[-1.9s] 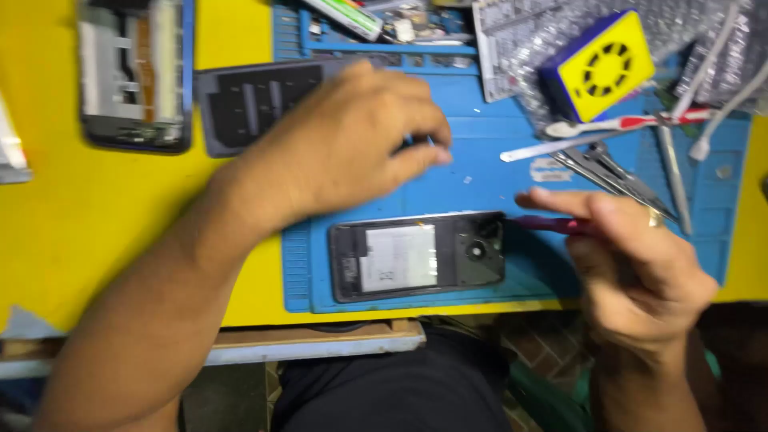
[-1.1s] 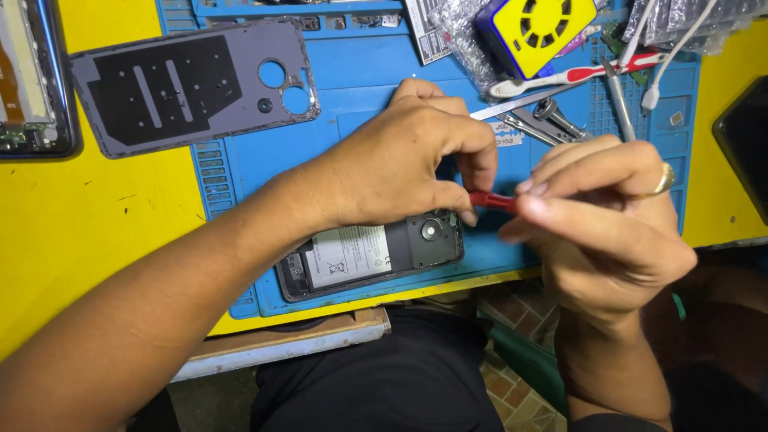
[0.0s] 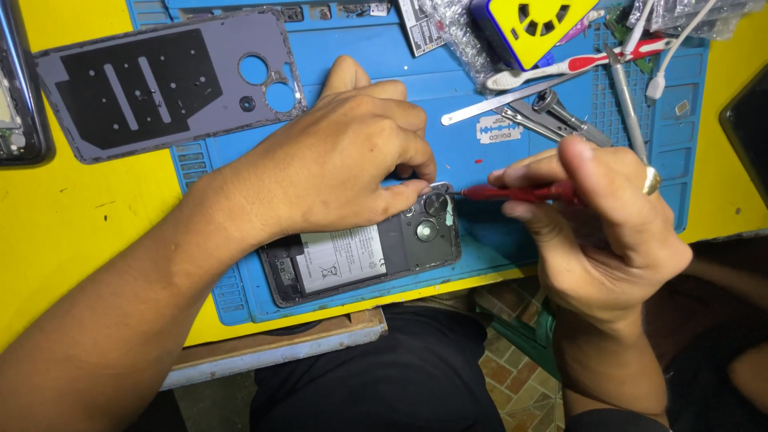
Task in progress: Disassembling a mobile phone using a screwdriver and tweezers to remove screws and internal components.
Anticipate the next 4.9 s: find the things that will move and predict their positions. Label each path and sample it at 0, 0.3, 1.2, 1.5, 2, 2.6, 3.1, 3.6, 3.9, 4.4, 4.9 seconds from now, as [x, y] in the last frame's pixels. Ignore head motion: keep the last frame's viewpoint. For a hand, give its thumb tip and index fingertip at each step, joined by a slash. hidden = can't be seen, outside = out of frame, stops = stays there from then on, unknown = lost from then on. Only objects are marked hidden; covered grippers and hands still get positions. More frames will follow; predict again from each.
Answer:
red precision screwdriver: [518, 193] [522, 194] [459, 203] [477, 211] [495, 227] [519, 250] [508, 254] [634, 157] [603, 173] [560, 197] [560, 197]
opened phone with white battery: [361, 248] [359, 249] [357, 249] [363, 255] [366, 257] [370, 258] [369, 256] [376, 264] [373, 260] [372, 248] [369, 253]
pointed metal tweezers with holes: [590, 139] [590, 139] [590, 139] [590, 139] [590, 139] [590, 139] hidden hidden hidden hidden [614, 157]
left hand: [428, 193]/[419, 196] [427, 194]/[424, 195] [415, 195]/[414, 199] [425, 199]/[422, 195] [421, 213]/[404, 200] [429, 194]/[410, 194] [426, 187]/[410, 193] [456, 183]/[436, 203] [462, 179]/[440, 187] [448, 175]/[411, 176] [439, 175]/[426, 199]
right hand: [505, 190]/[570, 152] [513, 189]/[591, 138] [446, 275]/[484, 201] [450, 265]/[483, 212] [453, 279]/[494, 202] [514, 230]/[507, 226] [512, 226]/[517, 225] [599, 141]/[650, 55] [509, 159]/[525, 113] [583, 155]/[591, 130] [623, 169]/[627, 153]

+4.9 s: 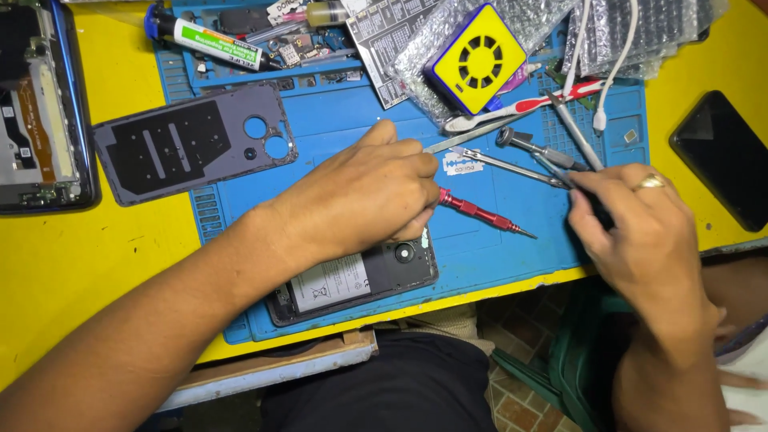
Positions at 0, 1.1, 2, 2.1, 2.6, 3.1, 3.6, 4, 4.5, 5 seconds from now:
red precision screwdriver: [482, 215] [482, 215] [482, 215] [482, 215] [482, 215] [482, 215] [522, 214] [460, 266] [437, 257] [439, 259]
pointed metal tweezers with holes: [569, 181] [536, 240] [468, 258] [467, 257] [474, 259] [502, 184] [495, 206] stops
left hand: [409, 204]/[399, 225] [446, 273]/[415, 287] [412, 265]/[381, 266] [413, 265]/[386, 268] [419, 260]/[408, 261] [320, 200]/[307, 184] [190, 152]/[182, 133] [291, 196]/[280, 192] [379, 232]/[356, 261] [376, 237]/[364, 269]
right hand: [575, 192]/[577, 178] [551, 255]/[547, 231] [483, 276]/[462, 255] [482, 274]/[462, 253] [483, 273]/[463, 253] [504, 208]/[510, 190] [538, 230]/[556, 209] [465, 274]/[528, 240] [437, 267]/[478, 229] [436, 268]/[485, 235]

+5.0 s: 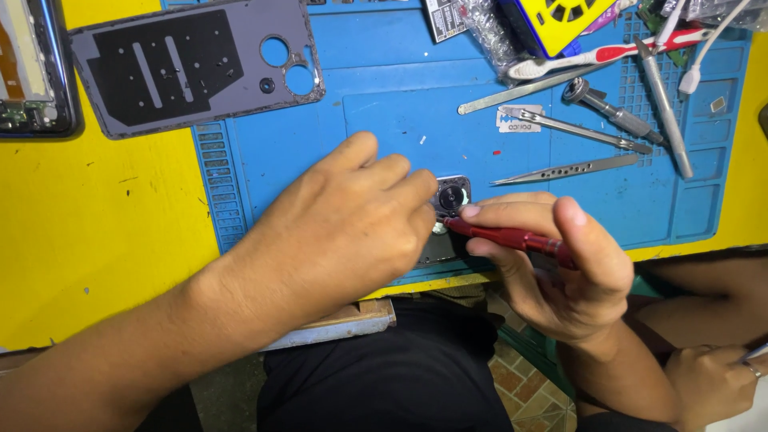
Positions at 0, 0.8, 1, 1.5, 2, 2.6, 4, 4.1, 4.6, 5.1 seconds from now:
red precision screwdriver: [511, 238] [606, 231] [583, 199] [547, 120] [547, 120] [547, 120] [550, 257] [542, 254] [533, 255] [511, 266]
opened phone with white battery: [377, 233] [383, 229] [374, 231] [374, 231] [370, 226] stops
pointed metal tweezers with holes: [568, 170] [568, 170] [568, 170] [531, 184] [517, 224] [509, 223] [566, 172] stops
left hand: [405, 199]/[388, 236] [415, 202]/[404, 224] [346, 152]/[335, 152] [173, 60]/[185, 63] [437, 249]/[443, 235] [437, 243]/[451, 235] [440, 249]/[435, 242] [438, 247]/[435, 240] [436, 246]/[434, 241] [440, 204]/[424, 235]
right hand: [477, 242]/[573, 210] [561, 228]/[713, 203] [578, 186]/[596, 129] [531, 189]/[527, 169] [532, 240]/[505, 217] [507, 236]/[492, 221] [525, 259]/[621, 251] [519, 256]/[610, 247] [514, 254]/[594, 246] [507, 289]/[525, 288]

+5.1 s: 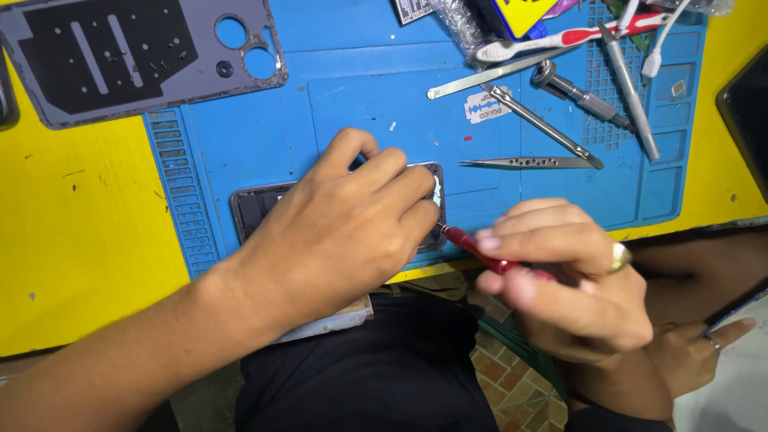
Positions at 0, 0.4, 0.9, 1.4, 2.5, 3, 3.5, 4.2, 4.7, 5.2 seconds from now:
red precision screwdriver: [485, 254] [495, 271] [491, 329] hidden [568, 189] [621, 162] [488, 272] [466, 274] [464, 281] [457, 280]
opened phone with white battery: [340, 217] [344, 225] [340, 220] [339, 224] [359, 230] [314, 154] [293, 214] [316, 216] [312, 212] [306, 209]
left hand: [412, 194]/[397, 227] [430, 206]/[414, 244] [449, 211]/[428, 240] [281, 85]/[263, 85] [375, 274]/[373, 182] [309, 183]/[320, 117] [246, 254]/[255, 187] [257, 285]/[220, 165] [273, 257]/[233, 161] [329, 159]/[302, 162]
right hand: [481, 278]/[498, 276] [477, 324]/[520, 298] [559, 423]/[513, 362] [576, 182]/[583, 158] [551, 196]/[632, 178] [591, 148]/[740, 132] [464, 276]/[556, 267] [446, 286]/[497, 286] [461, 282]/[470, 290] [466, 308]/[454, 275]

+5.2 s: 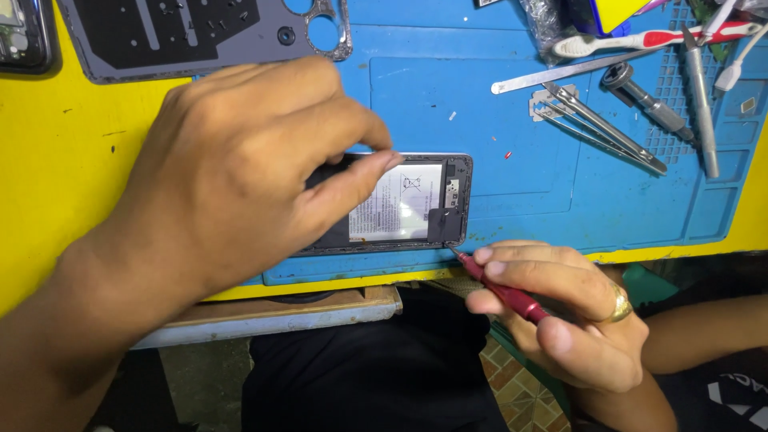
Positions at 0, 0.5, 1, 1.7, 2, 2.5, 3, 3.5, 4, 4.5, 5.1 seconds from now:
red precision screwdriver: [504, 290] [491, 289] [505, 296] [486, 268] [520, 299] [549, 298] [557, 276] [527, 281] [486, 267] [498, 276] [514, 288]
left hand: [391, 151]/[365, 152] [427, 247]/[459, 249] [433, 197]/[424, 195] [431, 221]/[416, 245] [461, 230]/[423, 257] [481, 229]/[438, 261] [440, 216]/[422, 202] [242, 51]/[213, 48] [219, 39]/[230, 21] [463, 271]/[500, 274] [500, 290]/[506, 252]
right hand: [517, 322]/[509, 286] [489, 334]/[499, 330] [458, 344]/[506, 312] [500, 327]/[517, 316] [525, 329]/[535, 325] [605, 329]/[609, 318] [583, 293]/[629, 282] [513, 318]/[557, 307] [534, 313]/[524, 296] [512, 334]/[519, 315] [542, 318]/[529, 306]

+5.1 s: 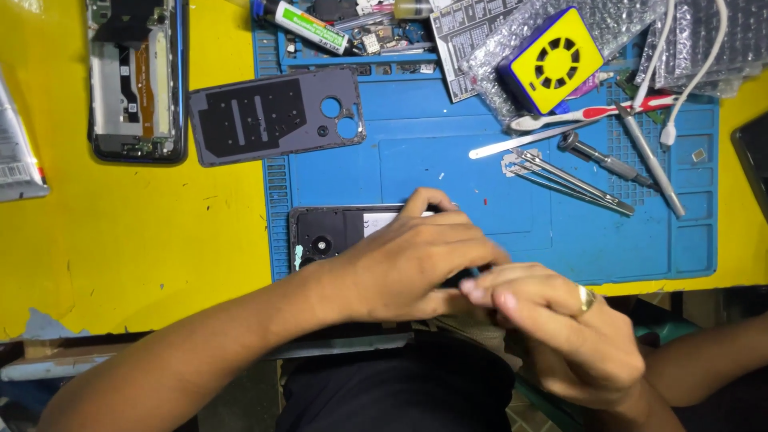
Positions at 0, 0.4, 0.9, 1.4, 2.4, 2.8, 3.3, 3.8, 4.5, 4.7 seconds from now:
red precision screwdriver: [484, 297] [492, 302] [502, 316] [563, 254] [493, 263] [463, 256] [491, 266] [484, 273] [525, 274] [558, 230]
left hand: [486, 308]/[485, 276] [457, 283]/[445, 269] [475, 267]/[448, 286] [471, 256]/[458, 263] [269, 120]/[279, 111] [450, 268]/[462, 239] [479, 296]/[482, 254] [450, 249]/[436, 249] [470, 237]/[449, 261] [465, 234]/[455, 234]
right hand: [508, 320]/[490, 305] [482, 348]/[499, 320] [501, 355]/[516, 333] [561, 265]/[609, 242] [497, 281]/[507, 256] [470, 293]/[486, 260] [506, 269]/[500, 247] [496, 285]/[499, 268] [558, 278]/[585, 270] [539, 244]/[599, 207]

